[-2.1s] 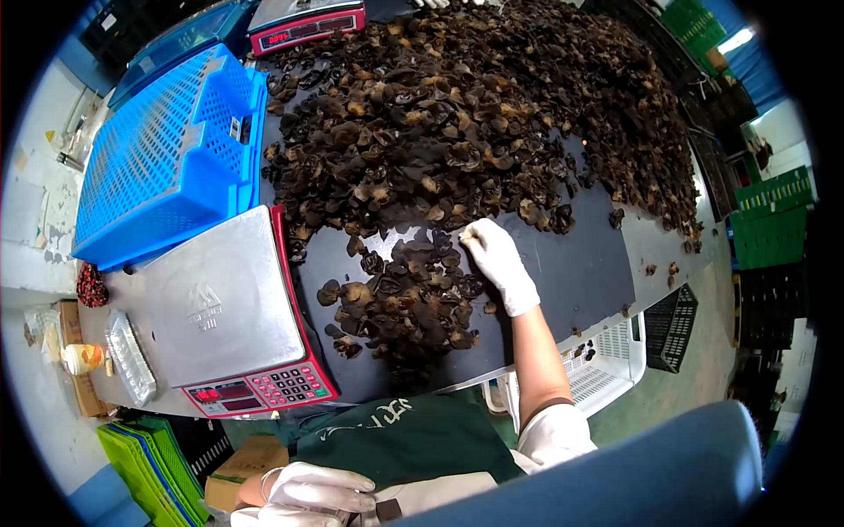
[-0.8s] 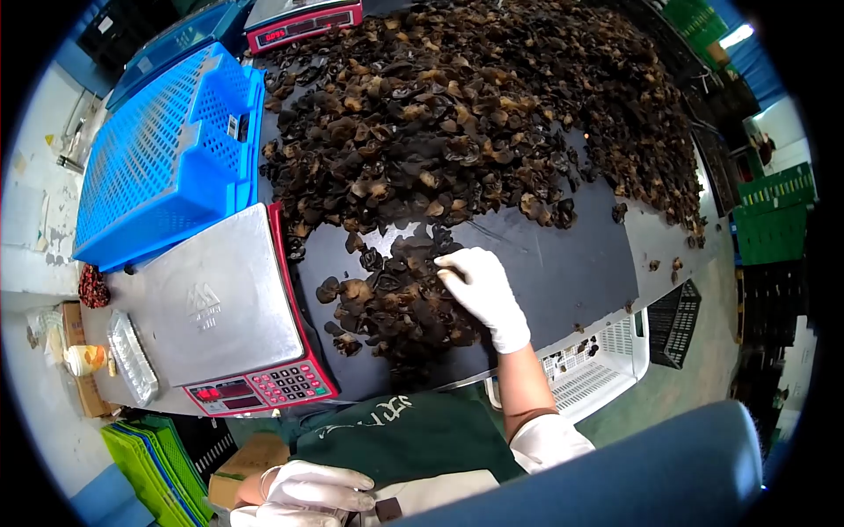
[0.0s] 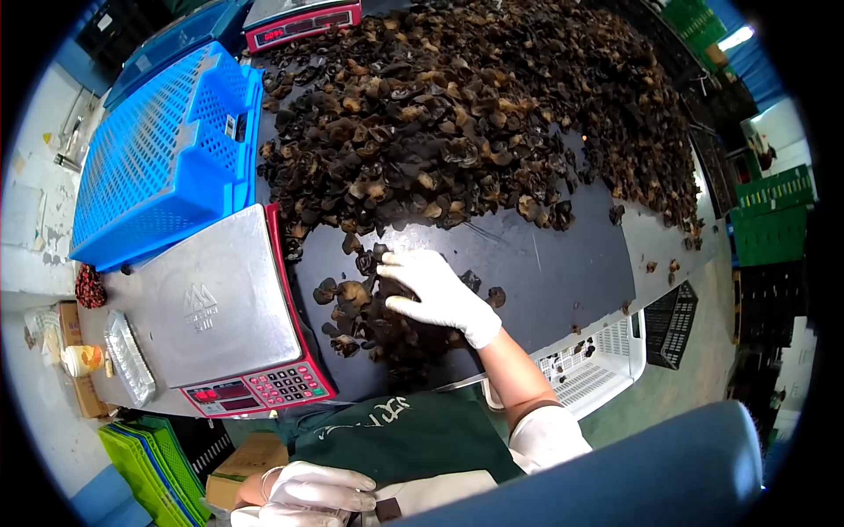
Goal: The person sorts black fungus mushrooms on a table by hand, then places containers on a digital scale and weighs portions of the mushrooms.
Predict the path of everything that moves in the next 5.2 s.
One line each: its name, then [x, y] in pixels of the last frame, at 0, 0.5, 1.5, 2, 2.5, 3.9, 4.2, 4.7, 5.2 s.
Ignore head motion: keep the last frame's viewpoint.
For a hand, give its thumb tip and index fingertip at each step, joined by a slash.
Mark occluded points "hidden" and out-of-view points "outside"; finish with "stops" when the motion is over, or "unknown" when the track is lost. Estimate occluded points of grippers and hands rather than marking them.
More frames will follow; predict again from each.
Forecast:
black fungus piece: hidden hidden hidden hidden hidden hidden hidden [440, 343] [527, 326]
right hand: [392, 303]/[385, 269] [345, 295]/[347, 256] [421, 295]/[415, 269] [443, 293]/[441, 284] [385, 286]/[390, 278] [430, 350]/[426, 336] [470, 341]/[468, 332] [434, 348]/[436, 341] [547, 332]/[547, 331]

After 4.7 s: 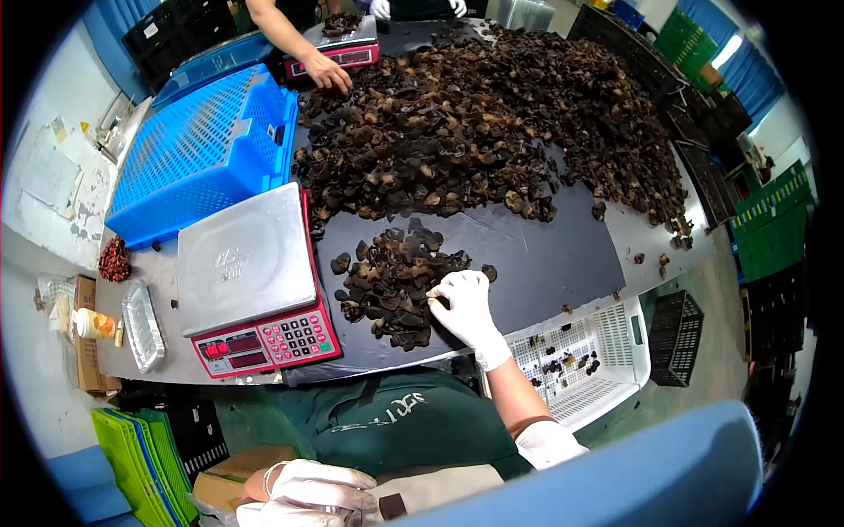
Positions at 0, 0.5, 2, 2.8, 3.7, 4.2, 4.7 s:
black fungus piece: [437, 300] [513, 285] hidden hidden hidden hidden hidden
white plastic basket: [575, 361] [575, 361] [575, 361] [572, 366] [553, 349] stops
right hand: [431, 304]/[433, 299] [531, 289]/[532, 289] [596, 309]/[620, 305] [620, 321]/[635, 333] [537, 288]/[539, 286] [404, 317]/[391, 311] [288, 443]/[279, 473]

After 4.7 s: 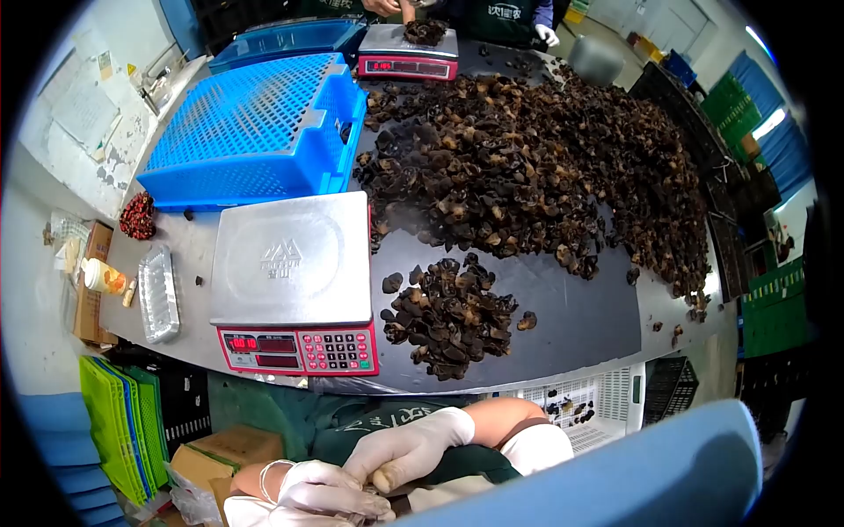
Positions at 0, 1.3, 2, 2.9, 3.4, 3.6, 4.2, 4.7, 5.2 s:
clear plastic tray: hidden [185, 289] [194, 244] [279, 248] stops
large handful of black fungus: hidden hidden hidden [449, 313] [447, 303] [444, 301] [248, 242] [241, 253] [247, 264]
left hand: [338, 523]/[349, 521] [176, 290]/[176, 293] [156, 271]/[157, 270] [439, 386]/[428, 321] [445, 336]/[447, 295] [446, 325]/[449, 278] [248, 263]/[241, 227] [240, 290]/[218, 227] [258, 287]/[234, 236]
right hand: [384, 488]/[350, 507] [422, 287]/[406, 281] [460, 321]/[449, 309] [491, 372]/[526, 318] [453, 336]/[461, 297] [455, 324]/[463, 281] [248, 264]/[237, 217] [270, 288]/[251, 205] [253, 291]/[240, 233]

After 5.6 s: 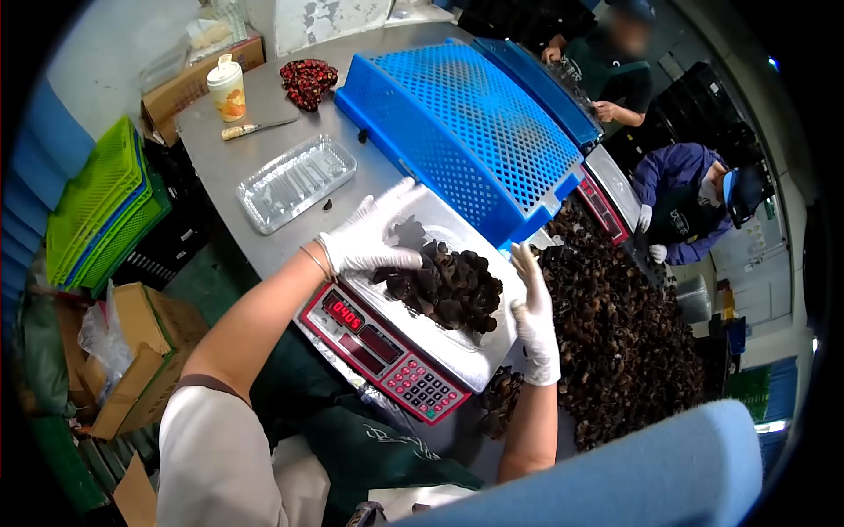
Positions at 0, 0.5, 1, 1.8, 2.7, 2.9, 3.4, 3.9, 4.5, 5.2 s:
clear plastic tray: [430, 286] [430, 286] [437, 278] [435, 279] [429, 281] [429, 281] [429, 281] [432, 278] [457, 184] [492, 90]
large handful of black fungus: [442, 283] [442, 283] [445, 278] [440, 279] [437, 277] [437, 277] [437, 277] [437, 275] [459, 182] [493, 86]
left hand: [416, 267]/[421, 189] [377, 225]/[384, 205] [394, 240]/[409, 221] [391, 245]/[401, 236] [365, 241]/[363, 233] [363, 241]/[361, 233] [339, 228]/[341, 218] [371, 250]/[367, 243] [394, 166]/[394, 165] [396, 120]/[399, 107]
right hand: [510, 301]/[522, 246] [503, 338]/[514, 317] [425, 318]/[438, 301] [466, 311]/[469, 304] [508, 341]/[516, 325] [482, 334]/[497, 317] [562, 352]/[579, 337] [488, 342]/[498, 325] [529, 226]/[526, 217] [560, 306]/[553, 294]

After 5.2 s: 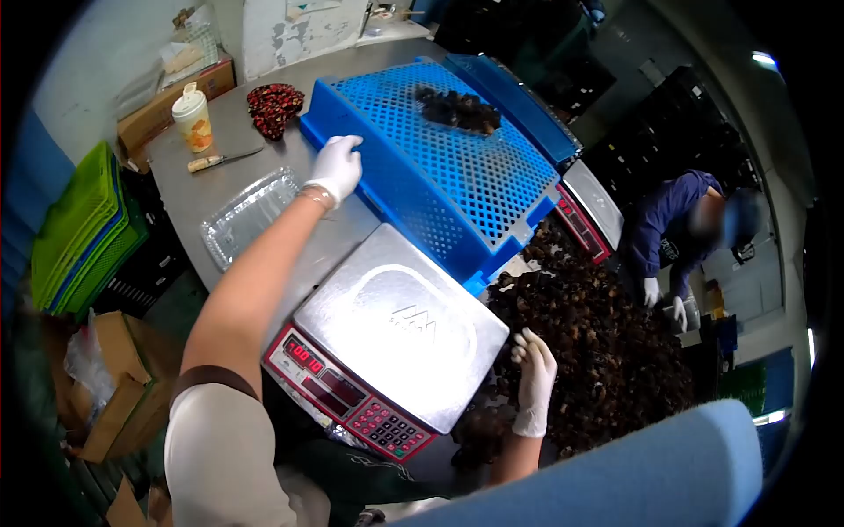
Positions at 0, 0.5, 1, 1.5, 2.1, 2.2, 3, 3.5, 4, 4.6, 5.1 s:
clear plastic tray: hidden [261, 213] [291, 177] [406, 335] stops
handful of black fungus: hidden [485, 436] [485, 436] [485, 436] [498, 435] [500, 430] [510, 435] [410, 311] [400, 324] [425, 337] [431, 337]
left hand: [352, 152]/[356, 138] [265, 240]/[261, 242] [263, 199]/[259, 198] [393, 373]/[408, 350] [494, 415]/[486, 377] [501, 407]/[493, 372] [525, 437]/[524, 425] [422, 278]/[417, 272] [391, 276]/[390, 274] [397, 362]/[426, 296] [404, 355]/[428, 301]
right hand: [531, 342]/[525, 329] [545, 423]/[541, 411] [544, 452]/[543, 441] [526, 480]/[535, 473] [466, 448]/[529, 432] [470, 443]/[530, 423] [499, 428]/[518, 430] [389, 314]/[410, 281] [403, 348]/[429, 293] [489, 419]/[507, 404] [454, 459]/[460, 456]

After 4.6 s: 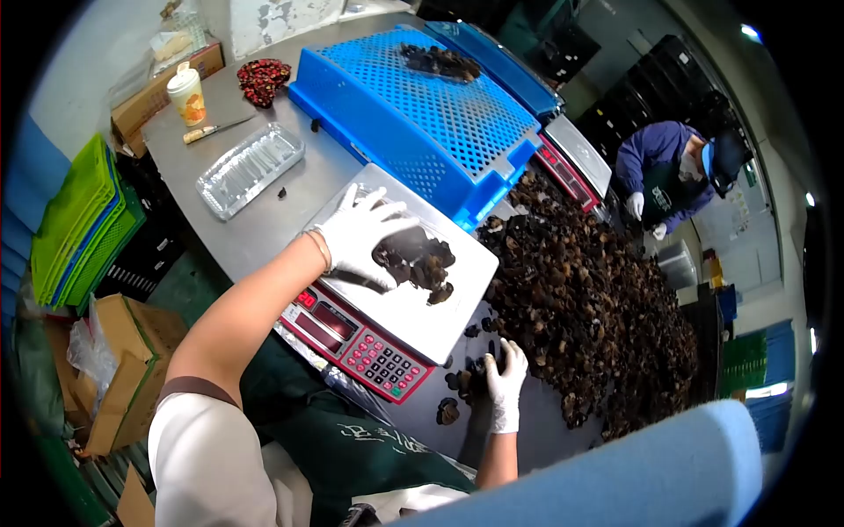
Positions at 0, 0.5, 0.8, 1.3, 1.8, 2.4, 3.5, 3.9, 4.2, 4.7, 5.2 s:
clear plastic tray: [389, 250] [389, 250] [389, 250] [389, 250] [389, 250] [389, 250] [389, 250] [389, 250] [389, 250] [389, 250] [403, 262]
small bunch of black fungus: [470, 386] [479, 400] [502, 367] [427, 283] hidden hidden hidden hidden hidden hidden hidden
few black fungus pieces: hidden hidden hidden hidden hidden hidden [479, 317] [467, 339] [485, 278] hidden hidden
right hand: [486, 358]/[504, 341] [454, 402]/[460, 398] [488, 354]/[493, 353] [411, 267]/[412, 247] [481, 314]/[480, 306] [424, 302]/[433, 284] [456, 324]/[470, 313] [461, 334]/[465, 333] [471, 263]/[476, 258] [494, 265]/[497, 242] [475, 320]/[478, 304]

